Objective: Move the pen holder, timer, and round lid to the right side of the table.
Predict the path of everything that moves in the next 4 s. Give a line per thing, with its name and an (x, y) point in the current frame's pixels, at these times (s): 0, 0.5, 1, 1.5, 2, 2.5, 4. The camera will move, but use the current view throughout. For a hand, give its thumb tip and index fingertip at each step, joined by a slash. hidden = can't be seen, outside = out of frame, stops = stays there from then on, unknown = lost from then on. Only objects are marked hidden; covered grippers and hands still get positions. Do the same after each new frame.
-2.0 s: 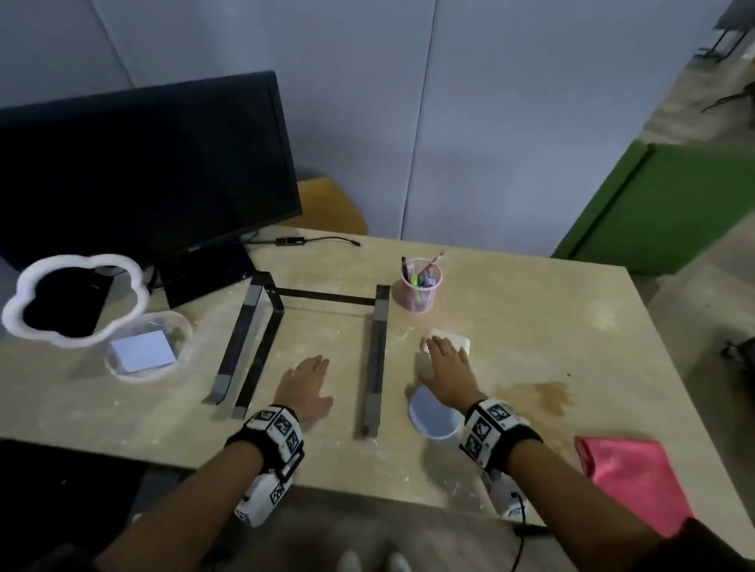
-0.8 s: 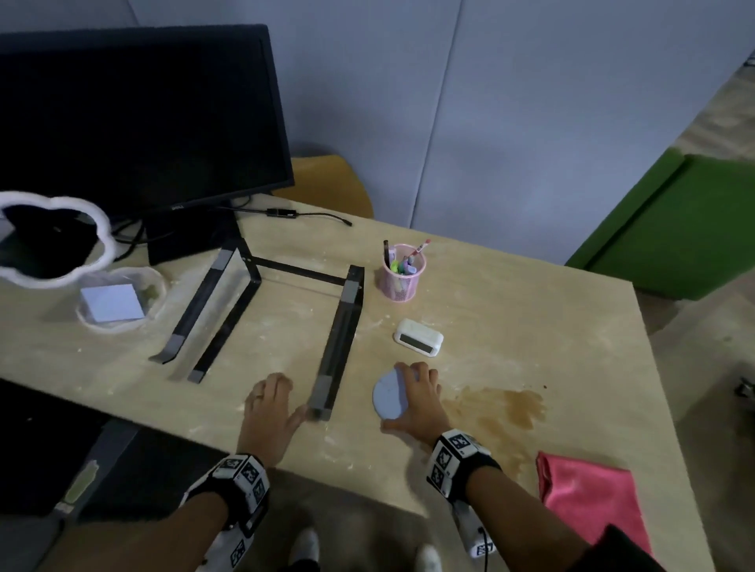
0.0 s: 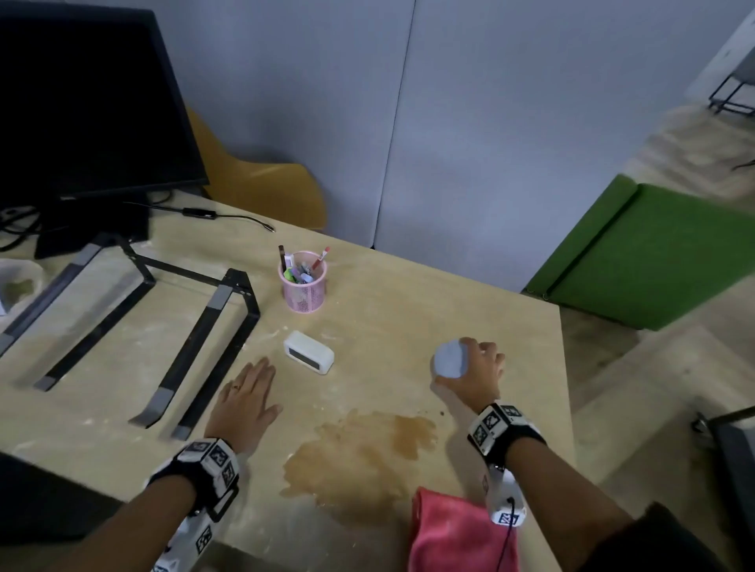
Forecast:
round pale blue lid: (451, 360) (479, 353) (487, 360) stops
white digital timer: (309, 351) (309, 351) (309, 351) (329, 349) (404, 335) (491, 315) (501, 315)
left hand: (281, 403)/(272, 364) (283, 396)/(271, 361) (291, 377)/(282, 335) (318, 352)/(321, 336) (401, 344)/(398, 316) (367, 418)/(369, 360) (335, 284)/(299, 255)
right hand: (435, 382)/(460, 345) (464, 365)/(490, 347) (410, 381)/(420, 355) (406, 378)/(417, 351) (403, 336)/(408, 331) (501, 321)/(500, 308) (393, 356)/(408, 324)

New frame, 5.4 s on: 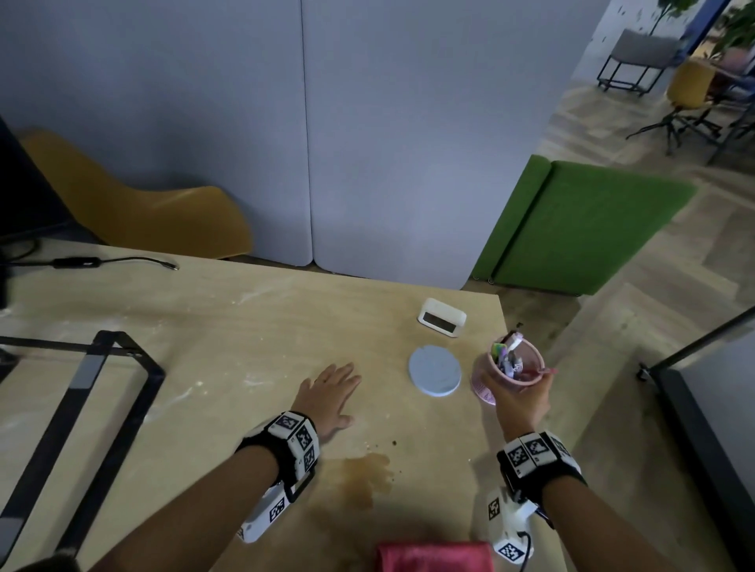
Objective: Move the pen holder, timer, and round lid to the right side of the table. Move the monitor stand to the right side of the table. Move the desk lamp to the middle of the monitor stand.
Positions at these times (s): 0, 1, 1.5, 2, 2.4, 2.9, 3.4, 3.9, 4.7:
black metal monitor stand: (59, 425) (59, 425) (25, 410) (97, 363) (265, 314) (344, 311) (348, 313) (355, 305) (355, 305)
left hand: (353, 418)/(360, 372) outside outside outside (153, 307)/(144, 312) (264, 297)/(258, 301) (271, 301)/(271, 303) (146, 349)/(148, 343) outside
right hand: (483, 367)/(523, 365) (172, 397)/(214, 366) (35, 447)/(64, 436) (130, 385)/(149, 383) (319, 321)/(324, 325) (405, 315)/(406, 316) (407, 312)/(409, 318) (308, 314)/(322, 286) outside/(37, 415)

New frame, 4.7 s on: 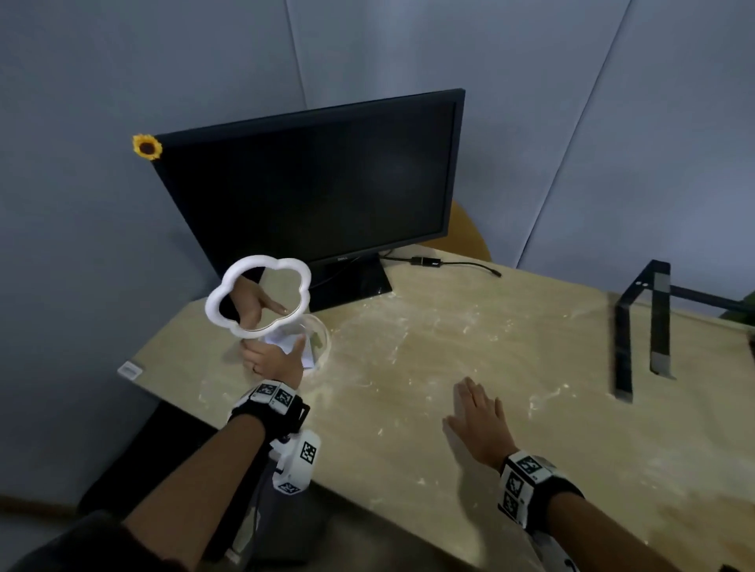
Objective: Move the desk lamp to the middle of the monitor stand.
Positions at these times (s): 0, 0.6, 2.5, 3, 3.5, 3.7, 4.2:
flower-shaped desk lamp: (274, 318) (275, 320) outside outside (738, 344) (743, 345) (752, 344)
left hand: (303, 335)/(246, 341) (284, 333)/(279, 335) outside (716, 432)/(731, 412) (625, 461)/(636, 417) (620, 461)/(634, 418) (618, 456)/(635, 415)

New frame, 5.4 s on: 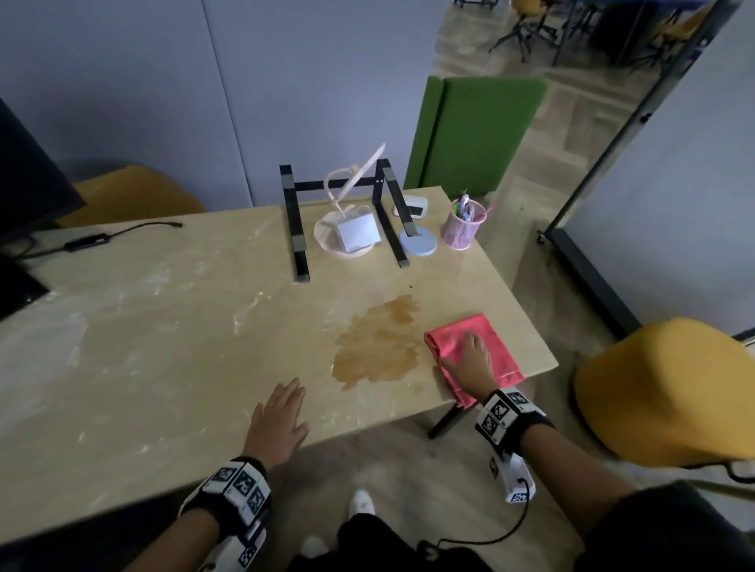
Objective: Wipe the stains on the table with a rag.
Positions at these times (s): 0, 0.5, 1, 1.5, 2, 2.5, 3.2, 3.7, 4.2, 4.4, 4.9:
pinkish-red rag: (474, 356) (474, 354) (477, 353) (516, 273) (473, 287) (424, 284) (365, 311) (415, 309) (414, 347) (396, 357) (404, 357)
left hand: (309, 418)/(304, 383) (306, 410)/(304, 386) (311, 397)/(306, 388) (298, 349)/(287, 326) (300, 344)/(283, 325) (301, 345)/(286, 329) (301, 351)/(288, 328) (299, 351)/(287, 329) (299, 350)/(287, 329) (300, 350)/(288, 328) (293, 364)/(281, 337)
right hand: (441, 358)/(463, 338) (453, 365)/(467, 344) (468, 342)/(473, 340) (514, 257)/(507, 252) (450, 272)/(453, 260) (400, 275)/(402, 260) (347, 319)/(332, 318) (408, 315)/(398, 299) (387, 343)/(382, 320) (368, 345)/(359, 338) (390, 347)/(387, 335)

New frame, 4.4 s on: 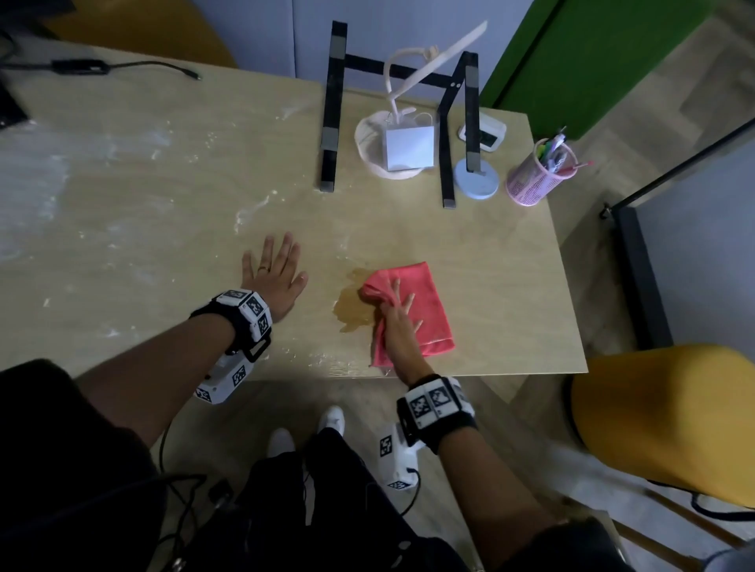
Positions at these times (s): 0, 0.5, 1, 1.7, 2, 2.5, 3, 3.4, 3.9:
pinkish-red rag: (409, 311) (417, 313) (383, 279) (353, 218) (328, 223) (327, 239) (359, 297) (364, 325) (373, 350)
left hand: (304, 274)/(296, 244) (292, 287)/(286, 252) (295, 284)/(286, 252) (291, 282)/(285, 248) (290, 290)/(285, 263) (290, 282)/(284, 248) (295, 286)/(288, 251) (293, 287)/(287, 253) (255, 301)/(249, 260)
right hand: (382, 294)/(373, 281) (407, 302)/(407, 286) (367, 272)/(395, 251) (334, 219)/(343, 190) (303, 226)/(317, 193) (319, 245)/(300, 223) (349, 309)/(335, 285) (359, 331)/(340, 308) (372, 337)/(363, 314)

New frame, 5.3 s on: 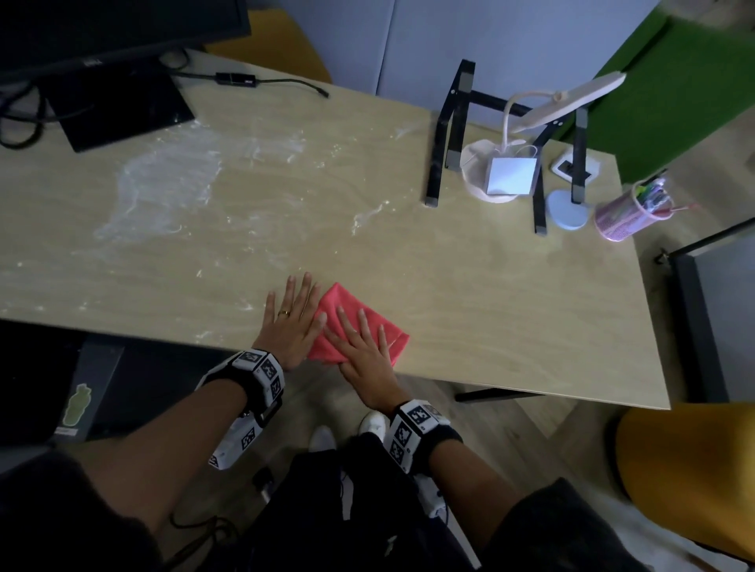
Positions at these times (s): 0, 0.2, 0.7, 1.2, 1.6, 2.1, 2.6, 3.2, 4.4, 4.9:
pinkish-red rag: (356, 327) (358, 354) (467, 303) (440, 263) (416, 224) (376, 202) (380, 246) (400, 156) (378, 122) (342, 146)
left hand: (322, 315)/(313, 283) (324, 313)/(312, 284) (336, 290)/(326, 256) (357, 276)/(354, 250) (358, 279)/(354, 259) (357, 278)/(350, 259) (353, 262)/(357, 242) (336, 194)/(329, 181) (330, 190)/(324, 166) (338, 204)/(323, 177)
right hand: (336, 359)/(324, 322) (350, 376)/(328, 352) (473, 290)/(456, 288) (413, 250)/(439, 236) (385, 207)/(411, 200) (357, 212)/(347, 191) (370, 265)/(352, 252) (401, 160)/(402, 142) (368, 119)/(363, 99) (333, 146)/(320, 126)

